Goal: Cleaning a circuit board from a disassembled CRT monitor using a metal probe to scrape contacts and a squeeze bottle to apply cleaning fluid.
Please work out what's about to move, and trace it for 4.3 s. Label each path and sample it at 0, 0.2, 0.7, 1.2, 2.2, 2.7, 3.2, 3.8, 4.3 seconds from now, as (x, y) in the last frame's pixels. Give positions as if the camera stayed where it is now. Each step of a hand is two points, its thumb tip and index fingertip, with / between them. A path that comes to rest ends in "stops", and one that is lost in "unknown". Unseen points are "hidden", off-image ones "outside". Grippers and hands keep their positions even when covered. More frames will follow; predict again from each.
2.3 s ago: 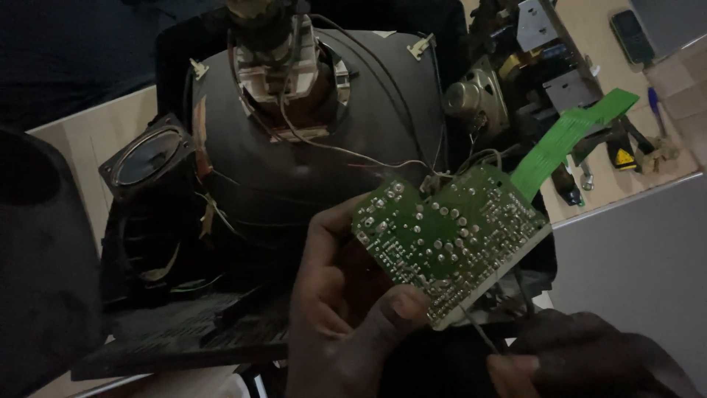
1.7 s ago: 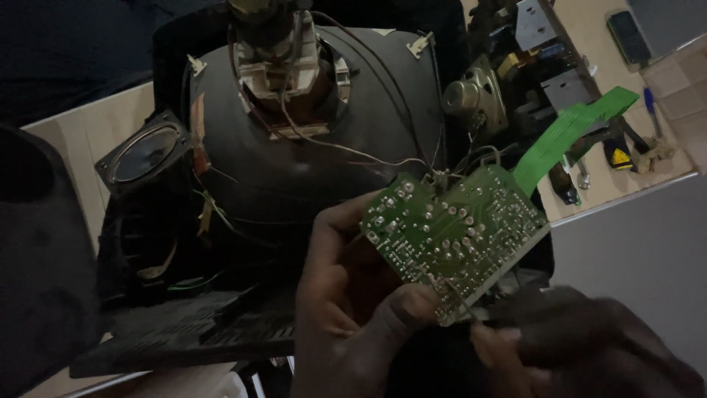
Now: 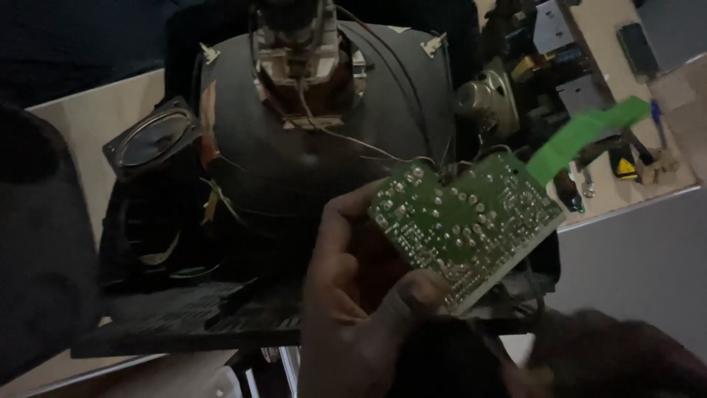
thin metal probe: (497, 350) (512, 348) (485, 322) (472, 327) (486, 345) (461, 357) (457, 355) (486, 351) (486, 329)
left hand: (436, 273)/(406, 186) (437, 269)/(407, 185) (439, 280)/(407, 191) (440, 281)/(407, 197) (440, 281)/(402, 193) (440, 279)/(400, 194) (438, 276)/(404, 193) (436, 283)/(401, 198) (438, 287)/(403, 195)
right hand: (537, 329)/(549, 355) (551, 350)/(561, 359) (552, 379)/(529, 350) (498, 367)/(501, 348) (596, 397)/(528, 362) (612, 312)/(601, 325) (576, 355)/(555, 361) outside/(555, 371) outside/(552, 396)

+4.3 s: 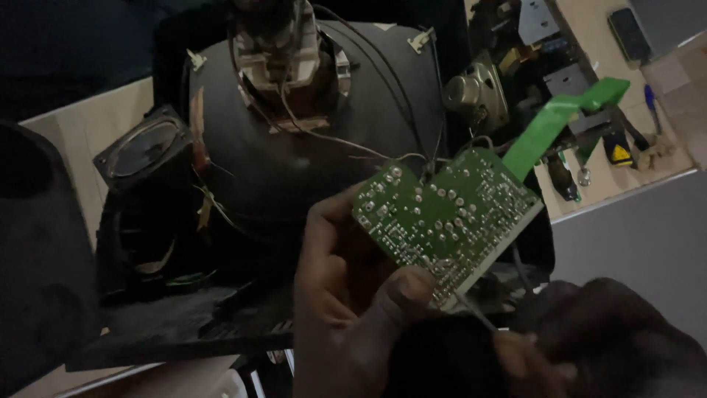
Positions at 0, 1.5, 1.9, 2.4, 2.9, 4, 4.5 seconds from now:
green circuit board with ribbon cable: (447, 222) (444, 221) (449, 225) (443, 224) (452, 230) stops
thin metal probe: (483, 318) (497, 319) (480, 322) (476, 331) (484, 339) (569, 341) (572, 291)
left hand: (424, 273)/(392, 187) (421, 274)/(390, 189) (425, 273)/(394, 189) (405, 261)/(388, 189) (416, 263)/(399, 192) (392, 267)/(388, 188) (414, 268)/(396, 186)
right hand: outside/(551, 382) (545, 338)/(544, 372) (515, 332)/(515, 364) (509, 338)/(517, 353) (495, 325)/(497, 377) (604, 350)/(642, 353) (589, 298)/(546, 271)

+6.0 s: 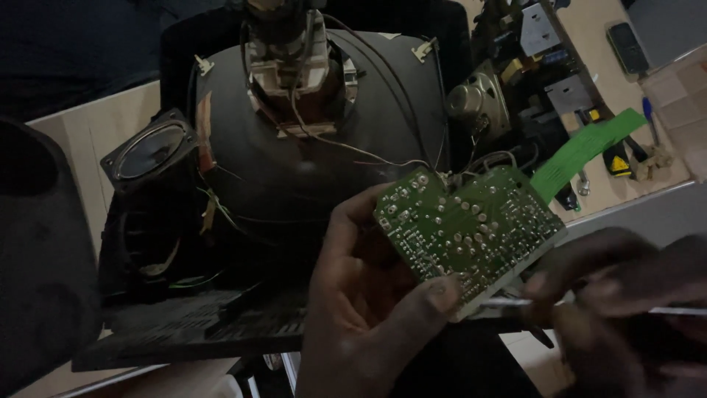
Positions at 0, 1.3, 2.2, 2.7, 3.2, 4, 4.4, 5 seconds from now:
thin metal probe: (574, 306) (577, 288) (582, 294) (581, 281) (590, 292) (573, 338) (569, 332) (570, 327)
right hand: (557, 299)/(580, 288) (558, 292)/(572, 267) (556, 293)/(581, 275) (602, 301)/(609, 257) (533, 281)/(576, 273) (555, 335)/(582, 323) (593, 360)/(585, 323) (552, 323)/(575, 318)

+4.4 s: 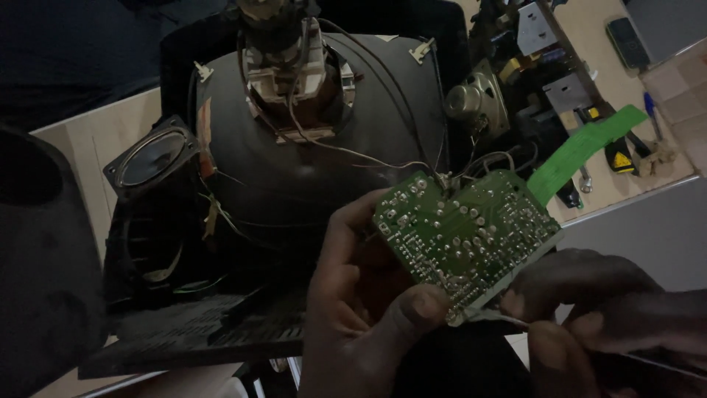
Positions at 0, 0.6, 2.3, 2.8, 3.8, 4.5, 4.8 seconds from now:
green circuit board with ribbon cable: (465, 240) (468, 239) (477, 249) (486, 242) (464, 236) (471, 242) (480, 247)
thin metal probe: (569, 337) (569, 332) hidden (495, 306) (498, 301) (485, 296) (485, 292)
left hand: (440, 281)/(409, 195) (445, 280)/(409, 196) (410, 248)/(417, 215) (493, 311)/(434, 198) (437, 284)/(423, 192) (429, 272)/(426, 195) (430, 267)/(434, 201)
right hand: (593, 364)/(585, 328) (552, 327)/(574, 323) (599, 287)/(550, 281) (587, 374)/(533, 307) (535, 333)/(549, 294) (553, 345)/(550, 303) (515, 310)/(533, 300)

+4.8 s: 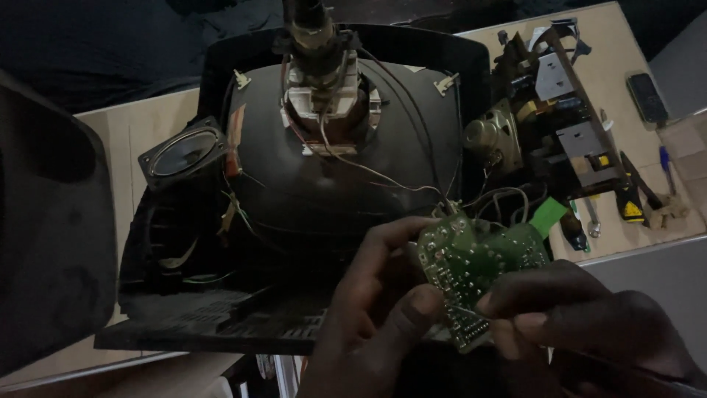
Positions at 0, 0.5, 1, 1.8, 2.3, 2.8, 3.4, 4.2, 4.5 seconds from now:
green circuit board with ribbon cable: (481, 272) (479, 273) (484, 277) (486, 279) (487, 280) (487, 283) (481, 289) stops
thin metal probe: (482, 316) (476, 310) (482, 307) (550, 338) (555, 334) (543, 325) (529, 326) (544, 328) (462, 295)
left hand: (434, 283)/(443, 226) (431, 276)/(447, 228) (431, 273)/(451, 231) (435, 273)/(453, 235) (435, 277)/(455, 233) (435, 275)/(456, 232) (430, 279)/(460, 249) (428, 270)/(457, 250) (424, 273)/(459, 255)
right hand: (509, 337)/(526, 328) (504, 348)/(512, 321) (521, 360)/(517, 315) (516, 338)/(519, 311) (524, 339)/(533, 299) (508, 336)/(514, 300) (518, 357)/(524, 305) (527, 336)/(534, 315) (556, 378)/(500, 313)

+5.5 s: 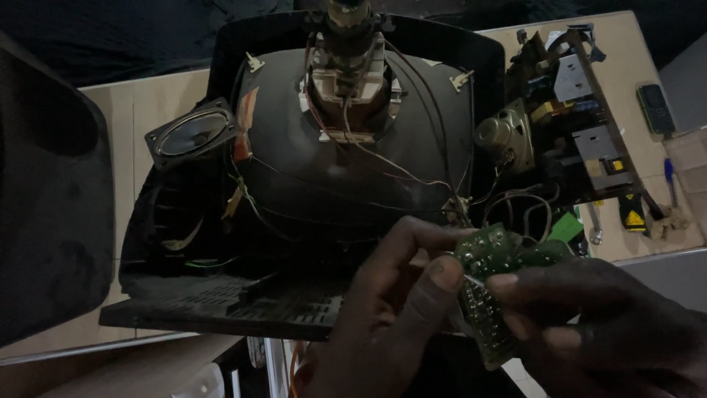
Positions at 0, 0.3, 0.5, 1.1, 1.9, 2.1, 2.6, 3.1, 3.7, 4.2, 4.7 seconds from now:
thin metal probe: (486, 286) (550, 326) (553, 322) (523, 305) (483, 283) (474, 307) (553, 310) (560, 311) (559, 332) (556, 329) (564, 335)
left hand: (449, 254)/(476, 244) (452, 255)/(477, 248) (452, 256)/(478, 244) (449, 257)/(473, 249) (450, 253)/(478, 243) (451, 253)/(474, 243) (456, 253)/(475, 235) (459, 262)/(478, 241) (455, 256)/(473, 234) (466, 266)/(467, 231) (472, 273)/(467, 226)
right hand: (577, 388)/(550, 325) (553, 341)/(504, 281) (562, 340)/(520, 284) (535, 390)/(530, 355) (519, 323)/(553, 334) (507, 336)/(552, 358) (577, 338)/(563, 318) (532, 319)/(570, 316) (537, 328)/(582, 338) (531, 328)/(577, 345) (552, 353)/(587, 329)

